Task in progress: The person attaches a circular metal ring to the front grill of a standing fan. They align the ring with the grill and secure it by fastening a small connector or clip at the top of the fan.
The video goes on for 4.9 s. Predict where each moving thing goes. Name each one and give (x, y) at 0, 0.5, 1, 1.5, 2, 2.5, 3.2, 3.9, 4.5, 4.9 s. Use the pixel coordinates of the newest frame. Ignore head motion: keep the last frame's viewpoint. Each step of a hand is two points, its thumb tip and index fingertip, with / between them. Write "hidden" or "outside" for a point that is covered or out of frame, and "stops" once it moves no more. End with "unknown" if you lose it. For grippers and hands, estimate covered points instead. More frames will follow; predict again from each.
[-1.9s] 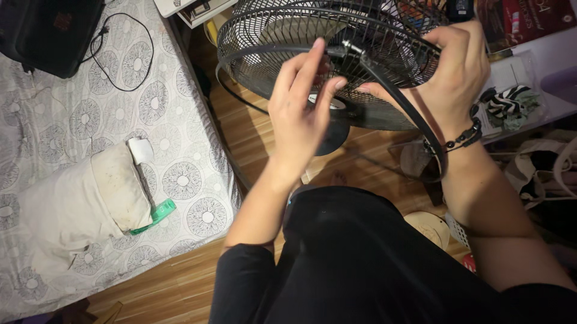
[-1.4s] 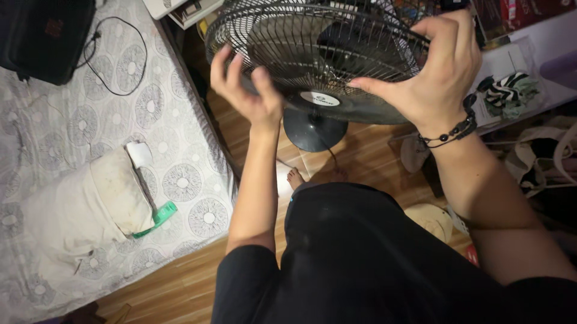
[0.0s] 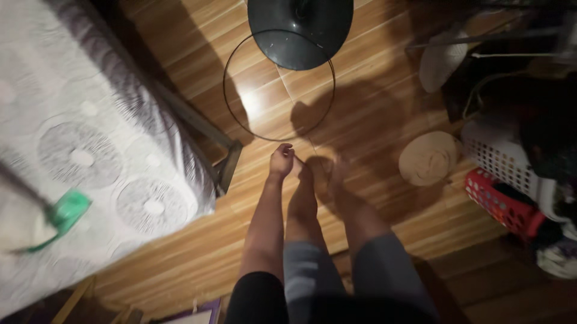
black metal rim ring: (279, 86) (274, 98) (296, 82) (338, 177) (373, 86) hidden outside outside outside outside
left hand: (293, 149)/(291, 145) (306, 147)/(299, 137) (322, 125)/(321, 121) (303, 167)/(305, 160) unknown

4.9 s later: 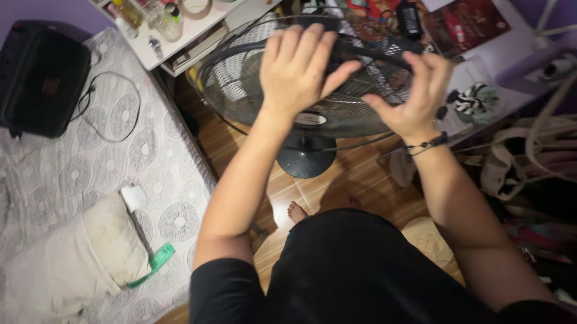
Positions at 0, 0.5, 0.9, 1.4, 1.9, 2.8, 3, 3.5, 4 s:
black metal rim ring: (307, 97) (309, 113) (321, 115) (317, 123) (320, 108) (330, 95) (339, 106) (323, 136) (331, 120)
front wire fan grill with logo: (308, 97) (306, 108) (317, 113) (318, 119) (316, 108) (323, 105) (327, 116) (321, 134) (329, 125)
left hand: (355, 58)/(328, 27) (239, 139)/(244, 135) (247, 138)/(258, 126) (232, 138)/(239, 128) (214, 117)/(224, 108) (211, 115)/(210, 105) (251, 140)/(268, 133) (248, 145)/(264, 132) (246, 143)/(260, 131)
right hand: (362, 97)/(409, 52) (377, 89)/(411, 63) (377, 95)/(409, 74) (394, 106)/(397, 101) (423, 114)/(433, 103) (431, 126)/(449, 113) (430, 146)/(447, 129) (416, 163)/(436, 143) (440, 139)/(438, 125)

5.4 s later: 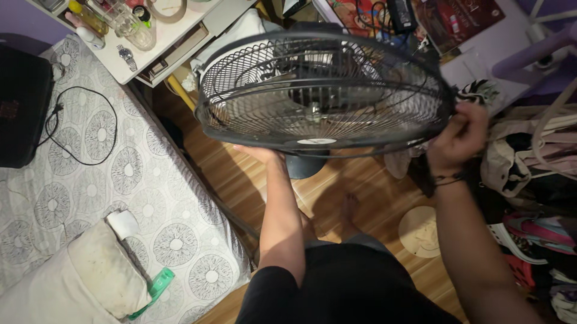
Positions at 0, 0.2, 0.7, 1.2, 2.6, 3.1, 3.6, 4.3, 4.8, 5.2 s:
black metal rim ring: (325, 95) (324, 93) (322, 97) (323, 104) (347, 132) (379, 183) (400, 267) (420, 253) (427, 254) (415, 249)
front wire fan grill with logo: (323, 117) (321, 116) (320, 124) (322, 125) (346, 139) (378, 197) (400, 264) (425, 258) (427, 256) (417, 251)
left hand: (235, 147)/(242, 128) (235, 145)/(241, 128) (235, 149)/(242, 129) (233, 149)/(240, 131) (202, 163)/(209, 165) (235, 213)/(224, 186) (419, 297)/(375, 261) (413, 301)/(365, 267) (401, 278)/(358, 236) (397, 265)/(369, 233)
right hand: (461, 110)/(457, 109) (459, 114)/(456, 110) (462, 119)/(456, 113) (458, 124)/(459, 119) (473, 132)/(482, 105) (534, 161)/(512, 174) (486, 226)/(488, 214) (510, 216)/(507, 208) (505, 219)/(504, 213) (490, 214)/(486, 205)

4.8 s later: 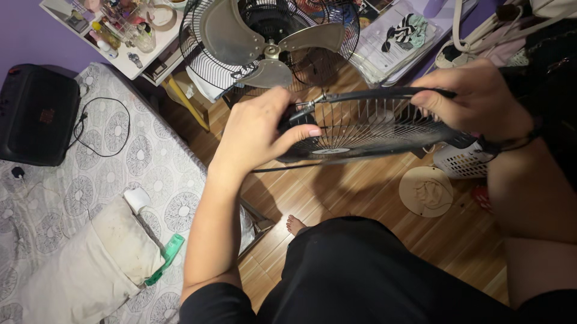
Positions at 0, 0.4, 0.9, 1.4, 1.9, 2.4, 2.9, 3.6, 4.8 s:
black metal rim ring: (352, 129) (343, 128) (341, 133) (341, 135) (333, 122) (313, 92) (287, 72) (286, 74) (291, 68)
front wire fan grill with logo: (352, 131) (345, 130) (343, 136) (341, 136) (333, 124) (315, 101) (291, 87) stops
left hand: (320, 132)/(288, 108) (311, 116)/(294, 101) (311, 143)/(304, 113) (318, 137)/(313, 106) (295, 122)/(272, 93) (231, 101)/(202, 88) (174, 89)/(147, 88) (160, 97)/(129, 89) (155, 98)/(137, 91)
right hand: (418, 99)/(415, 94) (410, 102)/(405, 95) (409, 110)/(411, 109) (414, 108)/(410, 108) (423, 88)/(411, 88) (436, 75)/(435, 53) (439, 37)/(437, 35) (446, 57)/(439, 62) (449, 66)/(443, 60)

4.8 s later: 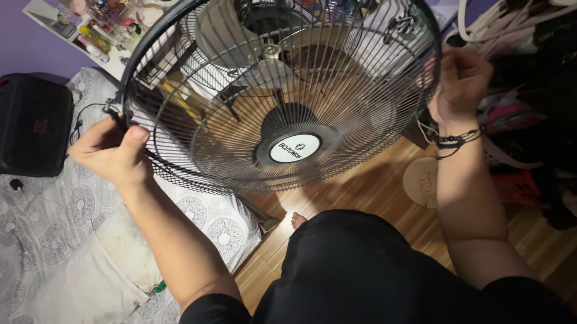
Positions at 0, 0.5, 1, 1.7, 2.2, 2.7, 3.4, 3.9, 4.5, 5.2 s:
black metal rim ring: (279, 81) (274, 87) (259, 78) (255, 86) (286, 91) (313, 70) (331, 57) (332, 46) (304, 57) (269, 57)
front wire fan grill with logo: (284, 101) (281, 102) (269, 98) (275, 101) (308, 105) (346, 79) (361, 58) (342, 68) (302, 80) (267, 77)
left hand: (138, 130)/(118, 122) (152, 137)/(120, 130) (119, 146)/(97, 140) (119, 140)/(116, 142) (137, 146)/(128, 115) (253, 157)/(248, 142) (228, 157)/(234, 129) (210, 159)/(191, 142) (187, 137)/(174, 125) (174, 122)/(167, 111)
right hand: (447, 60)/(441, 53) (427, 61)/(423, 57) (414, 76)/(409, 83) (453, 65)/(437, 43) (502, 65)/(474, 33) (545, 35)/(498, 21) (562, 16)/(504, 31) (530, 34)/(502, 21) (443, 46)/(441, 25) (378, 52)/(394, 25)

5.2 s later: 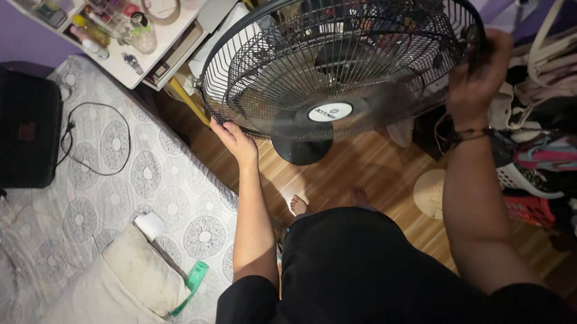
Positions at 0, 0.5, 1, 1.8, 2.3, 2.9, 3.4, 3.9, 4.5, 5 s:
black metal rim ring: (341, 61) (344, 75) (339, 80) (336, 85) (334, 86) (332, 86) (327, 83) (323, 79) (326, 78) (321, 77)
front wire fan grill with logo: (335, 81) (340, 84) (336, 87) (333, 91) (333, 94) (330, 93) (327, 89) (322, 85) stops
left hand: (227, 122)/(215, 110) (240, 119)/(228, 111) (242, 127)/(231, 115) (235, 130)/(233, 117) (231, 130)/(229, 114) (231, 128)/(232, 111) (229, 126)/(230, 111) (224, 126)/(227, 111) stops
right hand: (461, 62)/(478, 36) (451, 73)/(475, 42) (442, 75)/(469, 42) (436, 85)/(466, 44) (431, 87)/(461, 49) (433, 89)/(457, 54) (425, 77)/(445, 42) (418, 73)/(440, 35) (424, 64)/(438, 34) (432, 35)/(435, 37)

